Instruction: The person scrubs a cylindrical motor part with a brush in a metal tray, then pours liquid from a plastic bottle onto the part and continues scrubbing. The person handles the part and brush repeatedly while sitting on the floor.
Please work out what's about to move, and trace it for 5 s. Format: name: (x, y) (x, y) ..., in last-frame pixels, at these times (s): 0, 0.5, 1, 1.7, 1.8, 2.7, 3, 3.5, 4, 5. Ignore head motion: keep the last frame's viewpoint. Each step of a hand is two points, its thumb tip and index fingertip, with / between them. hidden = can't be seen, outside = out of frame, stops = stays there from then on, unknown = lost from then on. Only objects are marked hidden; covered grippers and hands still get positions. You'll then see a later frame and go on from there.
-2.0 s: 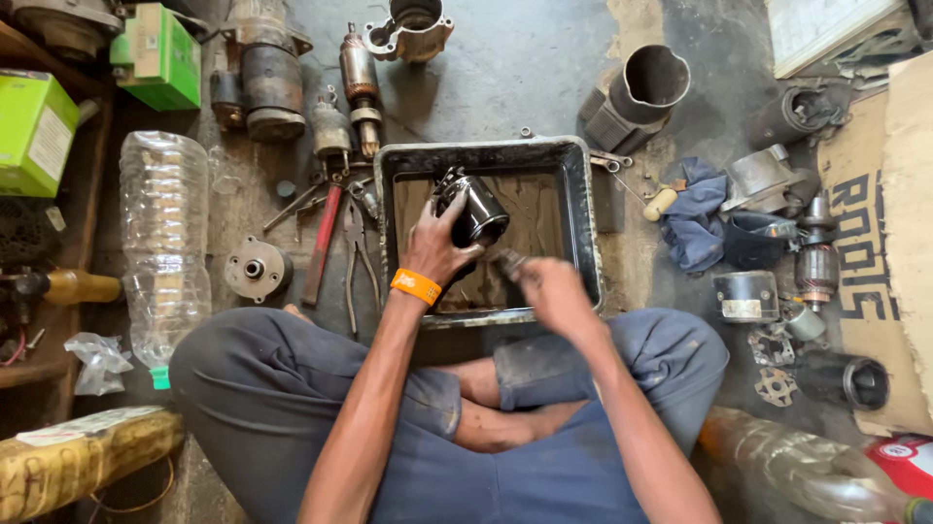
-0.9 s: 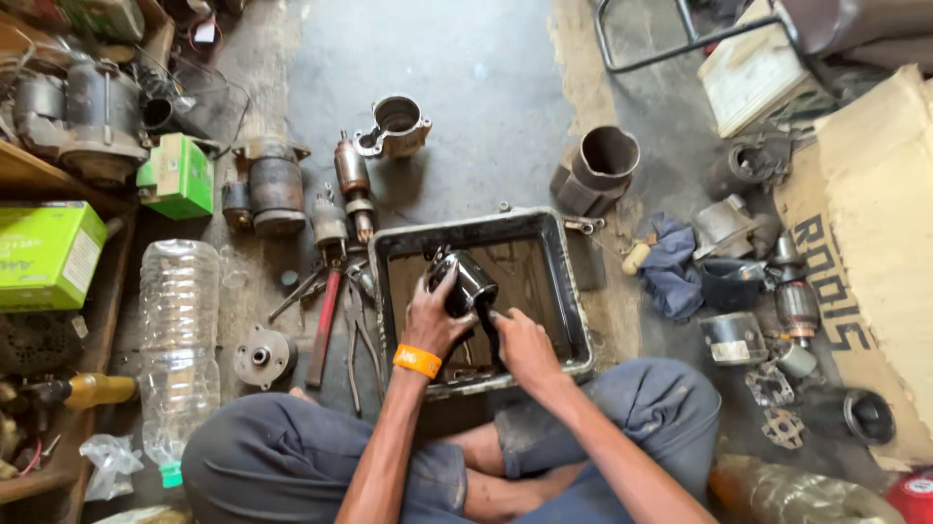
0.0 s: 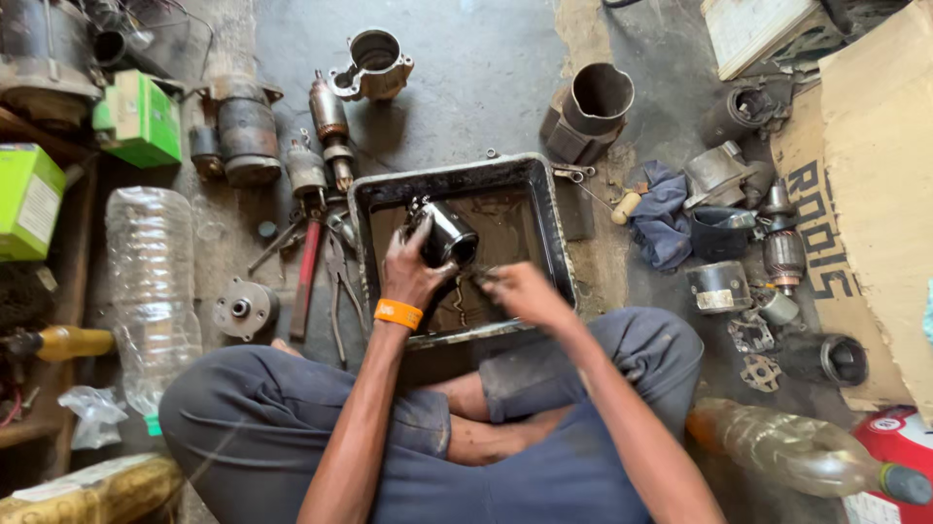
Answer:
black cylindrical motor part: (448, 236) (450, 233) (451, 233) (446, 235) (443, 237) (456, 240) (452, 248) (463, 217) (464, 229) (469, 226)
toothbrush: (490, 282) (492, 281) (514, 261) (491, 261) (485, 268) (512, 286) (516, 286) (514, 279) (520, 271) (502, 272)
left hand: (455, 261)/(429, 209) (457, 263)/(430, 217) (460, 262)/(433, 220) (467, 258)/(427, 211) (464, 255)/(425, 215) (463, 279)/(440, 221) (437, 269)/(455, 228) (472, 274)/(445, 219) (472, 265)/(445, 199) (474, 245)/(461, 201)
right hand: (480, 286)/(474, 285) (510, 290)/(508, 291) (527, 272)/(521, 268) (491, 280)/(487, 285) (494, 280)/(488, 282) (519, 295)/(522, 295) (519, 293)/(521, 283) (521, 286)/(525, 282) (526, 280)/(525, 278) (503, 272)/(501, 270)

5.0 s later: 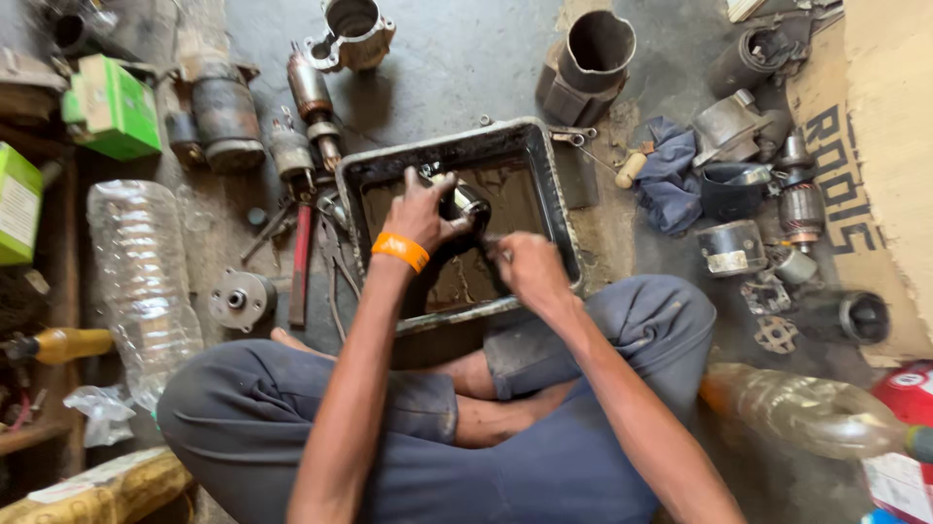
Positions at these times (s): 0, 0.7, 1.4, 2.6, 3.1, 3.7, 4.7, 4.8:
toothbrush: (499, 250) (509, 254) (498, 249) (481, 259) (471, 261) (480, 253) (486, 229) (481, 248)
left hand: (467, 223)/(451, 175) (460, 218)/(452, 170) (487, 228)/(483, 183) (470, 246)/(412, 198) (461, 240)/(414, 209) (454, 235)/(405, 198) (455, 259)/(422, 211) (465, 251)/(416, 208)
right hand: (500, 250)/(497, 247) (514, 254)/(510, 253) (501, 257)/(499, 258) (488, 255)/(484, 251) (470, 267)/(470, 260) (479, 254)/(482, 254) (488, 252)/(489, 254) (492, 251)/(491, 249)

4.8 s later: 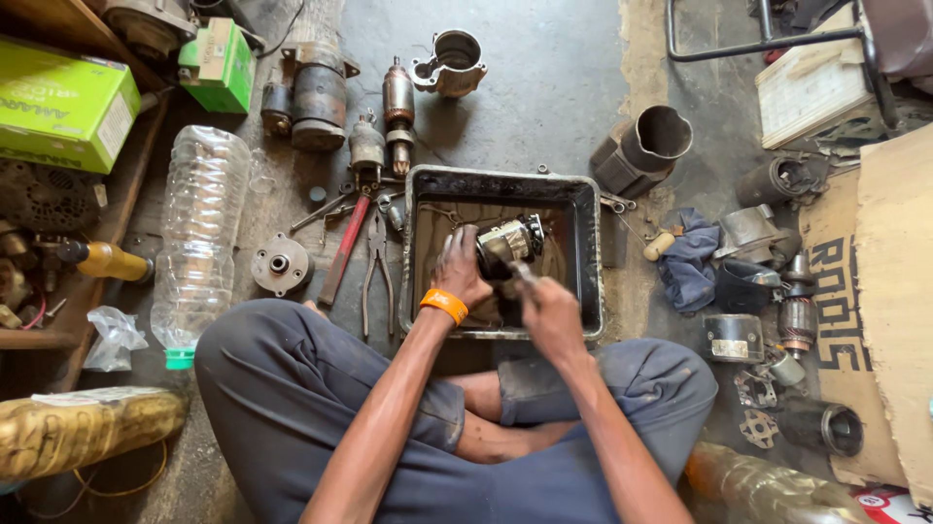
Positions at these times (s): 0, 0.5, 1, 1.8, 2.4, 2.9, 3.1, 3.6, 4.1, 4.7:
black cylindrical motor part: (507, 242) (500, 237) (498, 234) (495, 230) (502, 237) (502, 236) (500, 233) (495, 226) (506, 232) (502, 232)
toothbrush: (523, 274) (516, 279) (547, 265) (525, 300) (539, 251) (519, 270) (523, 265) (521, 264) (509, 271) (542, 259)
left hand: (503, 275)/(473, 225) (498, 267)/(467, 220) (494, 265)/(463, 209) (491, 253)/(468, 205) (491, 261)/(469, 216) (494, 256)/(468, 213) (495, 265)/(470, 210) (493, 248)/(463, 205) (497, 260)/(469, 215) (503, 259)/(466, 213)
right hand: (533, 279)/(531, 277) (524, 282)/(523, 282) (537, 274)/(538, 279) (525, 308)/(527, 296) (529, 277)/(524, 280) (525, 285)/(524, 282) (526, 284)/(524, 283) (522, 279)/(522, 277) (516, 286)/(515, 284) (535, 281)/(530, 277)

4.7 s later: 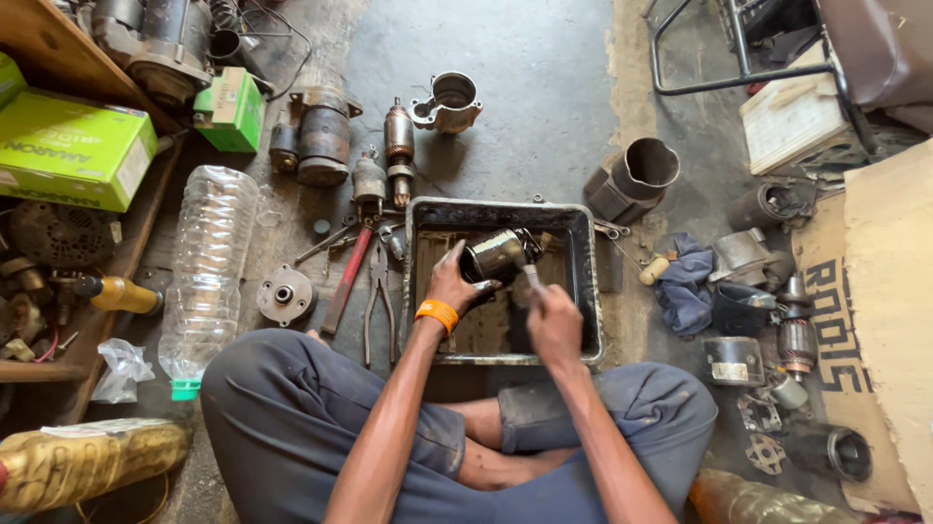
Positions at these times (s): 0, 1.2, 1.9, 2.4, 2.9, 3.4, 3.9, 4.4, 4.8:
toothbrush: (534, 281) (536, 294) (526, 285) (517, 291) (534, 277) (515, 287) (532, 276) (522, 283) (507, 294)
right hand: (527, 302)/(523, 299) (543, 309)/(548, 304) (522, 304)/(520, 301) (528, 299)/(526, 299) (531, 302)/(525, 299) (530, 299)/(525, 300) (527, 301)/(520, 296) (530, 296)/(523, 296) (517, 303)/(513, 302)

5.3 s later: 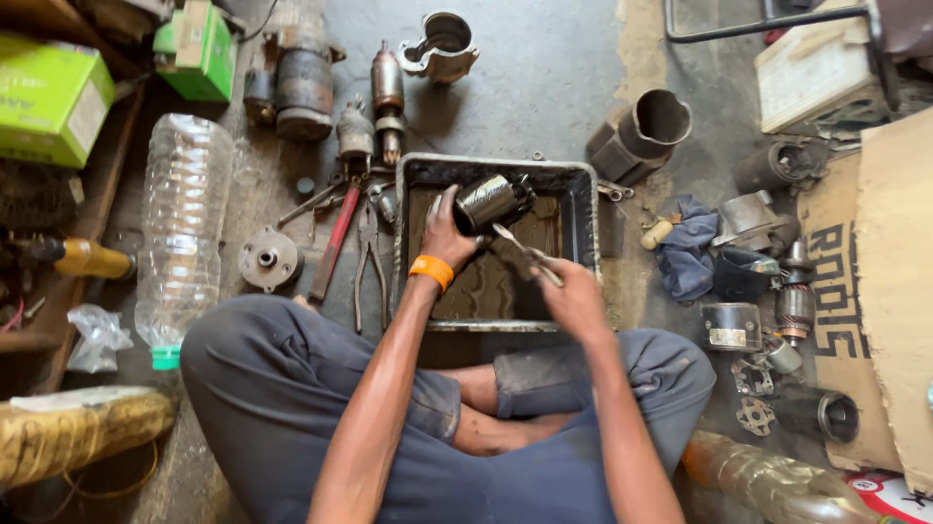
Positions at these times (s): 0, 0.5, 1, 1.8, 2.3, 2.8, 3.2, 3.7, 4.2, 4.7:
black cylindrical motor part: (490, 204) (491, 206) (498, 213) (496, 211) (490, 206) (489, 203) (493, 205) (501, 197) (504, 199) (504, 191)
toothbrush: (534, 259) (539, 243) (513, 251) (532, 243) (519, 248) (534, 249) (515, 247) (566, 297) (569, 313) (570, 310)
left hand: (483, 234)/(456, 183) (488, 224)/(459, 180) (496, 239)/(459, 193) (495, 240)/(459, 191) (492, 236)/(461, 183) (490, 234)/(453, 175) (488, 238)/(456, 180) (491, 235)/(469, 172) (496, 224)/(497, 171) (492, 226)/(497, 155)
right hand: (536, 269)/(538, 262) (540, 258)/(543, 258) (520, 258)/(523, 260) (531, 264)/(527, 260) (532, 263)/(525, 261) (533, 263)/(533, 264) (520, 259)/(516, 263) (578, 310)/(580, 297) (577, 344)/(586, 324) outside

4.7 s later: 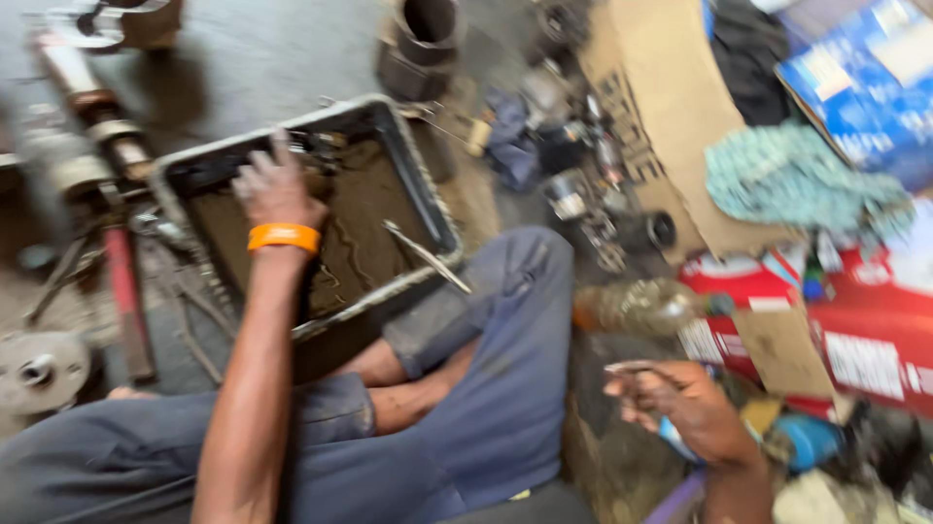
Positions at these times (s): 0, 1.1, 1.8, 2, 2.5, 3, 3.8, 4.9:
black cylindrical motor part: (303, 163) (288, 168) (295, 181) (271, 182) (297, 214) (298, 213) (317, 211) (327, 214)
plastic bottle of amber liquid: (646, 307) (646, 307) (642, 333) (662, 326) (601, 178) (442, 49) (442, 88) (454, 91)
left hand: (313, 206)/(271, 127) (303, 195)/(250, 151) (311, 213)/(257, 148) (308, 201)/(235, 173) (267, 207)/(291, 207) (274, 206)/(289, 195) (302, 212)/(312, 210) (331, 214)/(324, 204)
right hand: (653, 387)/(622, 377) (685, 251)/(669, 261) (646, 323)/(636, 333) (685, 328)/(664, 333) (625, 179)/(595, 155) (440, 89)/(457, 44) (449, 123)/(503, 63) (471, 117)/(514, 75)

